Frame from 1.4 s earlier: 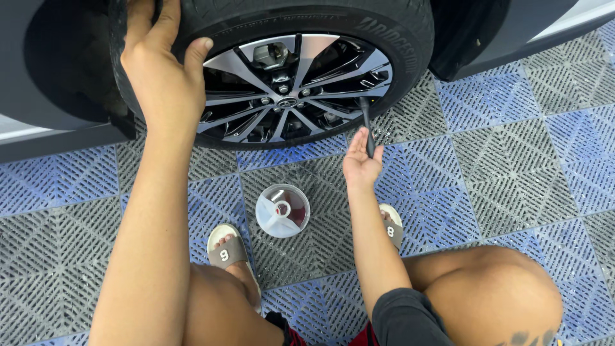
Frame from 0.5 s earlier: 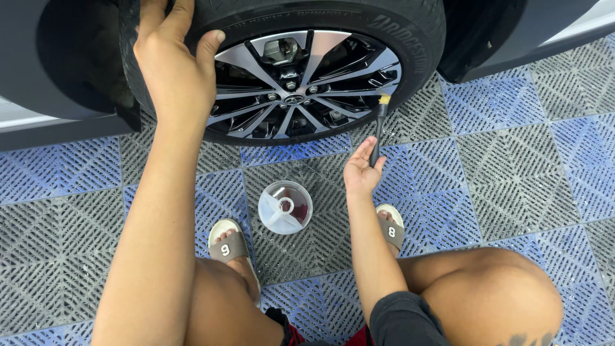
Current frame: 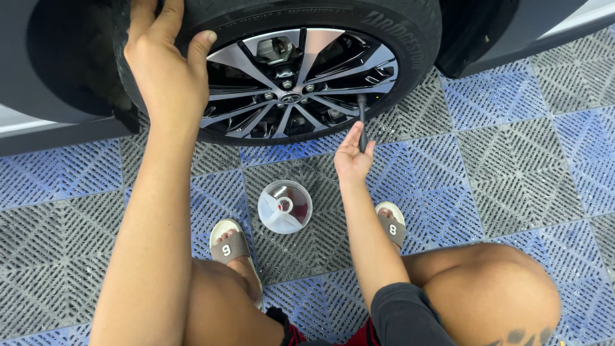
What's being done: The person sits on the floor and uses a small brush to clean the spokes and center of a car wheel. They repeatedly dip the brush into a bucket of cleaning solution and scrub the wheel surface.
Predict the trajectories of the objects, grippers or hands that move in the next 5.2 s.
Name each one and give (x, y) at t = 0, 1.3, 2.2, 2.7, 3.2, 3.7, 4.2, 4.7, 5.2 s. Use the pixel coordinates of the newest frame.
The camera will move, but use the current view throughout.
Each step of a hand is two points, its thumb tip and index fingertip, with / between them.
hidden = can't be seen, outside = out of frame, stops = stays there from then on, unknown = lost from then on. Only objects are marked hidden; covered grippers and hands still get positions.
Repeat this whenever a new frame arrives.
black detailing brush with yellow bristles: (362, 123) (348, 120) (373, 126) (385, 133) (380, 129) (383, 126) (371, 127) (366, 124) (369, 132)
right hand: (376, 138)/(361, 122) (361, 131)/(360, 120) (371, 140)/(373, 134) (381, 140)/(384, 136) (376, 141)/(380, 135) (398, 150)/(388, 141) (389, 147)/(380, 141) (383, 138)/(373, 131) (383, 151)/(377, 143)

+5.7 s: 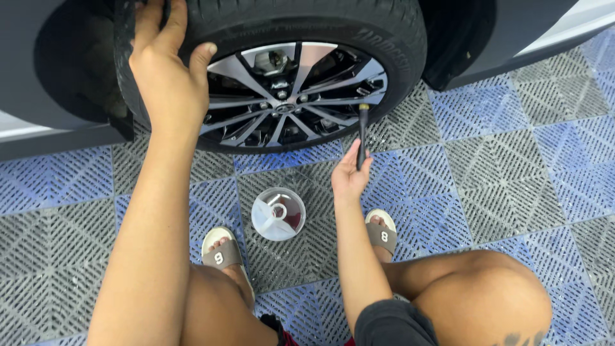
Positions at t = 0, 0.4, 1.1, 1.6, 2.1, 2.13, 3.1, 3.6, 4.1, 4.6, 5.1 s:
black detailing brush with yellow bristles: (362, 136) (337, 137) (348, 129) (336, 136) (363, 151) (360, 148) (346, 149) (348, 145) (328, 186) (307, 205) (333, 140)
left hand: (210, 54)/outside (212, 50)/outside (214, 50)/outside (216, 47)/outside (213, 52)/outside (214, 53)/outside (212, 50)/outside (214, 53)/(186, 10) (219, 50)/(196, 9) (216, 48)/(194, 8) (197, 55)/(178, 15)
right hand: (376, 157)/(367, 148) (351, 148)/(342, 139) (373, 138)/(365, 134) (348, 146)/(347, 140) (365, 154)/(369, 149) (362, 153)/(365, 147) (349, 153)/(351, 148) (351, 154)/(352, 147) (340, 184)/(336, 180) (306, 211)/(301, 205) (337, 149)/(340, 142)

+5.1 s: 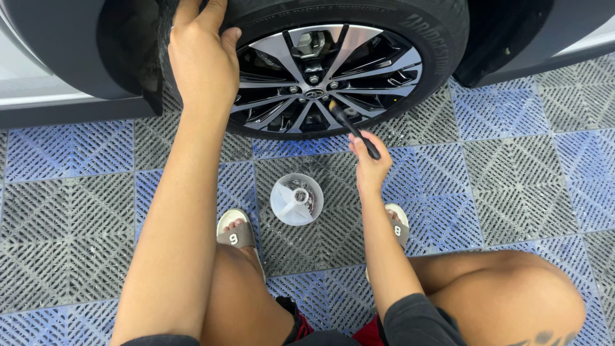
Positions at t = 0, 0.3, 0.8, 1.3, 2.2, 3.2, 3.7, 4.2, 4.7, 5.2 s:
black detailing brush with yellow bristles: (354, 131) (341, 121) (336, 126) (336, 126) (331, 131) (324, 126) (313, 127) (329, 132) (322, 129) (323, 129)
left hand: (236, 32)/outside (237, 31)/outside (241, 37)/outside (240, 33)/outside (242, 32)/outside (245, 33)/outside (242, 33)/outside (246, 33)/(236, 0) stops
right hand: (358, 140)/(361, 133) (360, 133)/(356, 129) (353, 144)/(342, 137) (351, 138)/(342, 133) (327, 143)/(334, 134) (337, 147)/(335, 137) (319, 145)/(325, 130) (339, 147)/(334, 144) (332, 145)/(327, 145) (336, 143)/(328, 145)

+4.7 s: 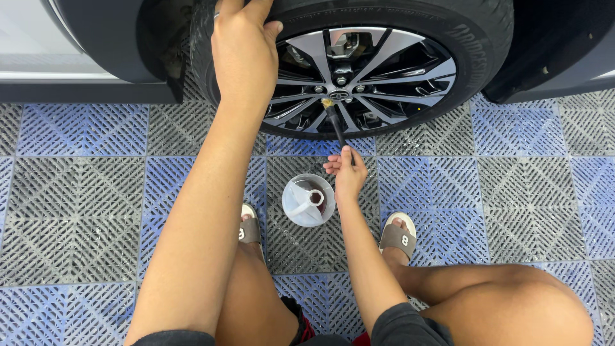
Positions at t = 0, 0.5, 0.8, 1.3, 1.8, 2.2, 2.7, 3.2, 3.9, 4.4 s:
black detailing brush with yellow bristles: (338, 131) (340, 130) (335, 131) (330, 132) (344, 132) (337, 121) (327, 125) (323, 125) (336, 120) (339, 111)
left hand: (279, 29)/outside (279, 26)/outside (278, 27)/outside (276, 28)/outside (277, 29)/outside (279, 27)/outside (280, 25)/outside (279, 28)/outside (284, 27)/outside (291, 18)/outside
right hand: (347, 148)/(342, 147) (352, 146)/(342, 147) (351, 144)/(335, 149) (343, 140)/(329, 153) (346, 148)/(354, 141) (340, 144)/(350, 133) (344, 141)/(330, 145) (339, 142)/(324, 148) (337, 141)/(339, 143) (342, 126)/(345, 119)

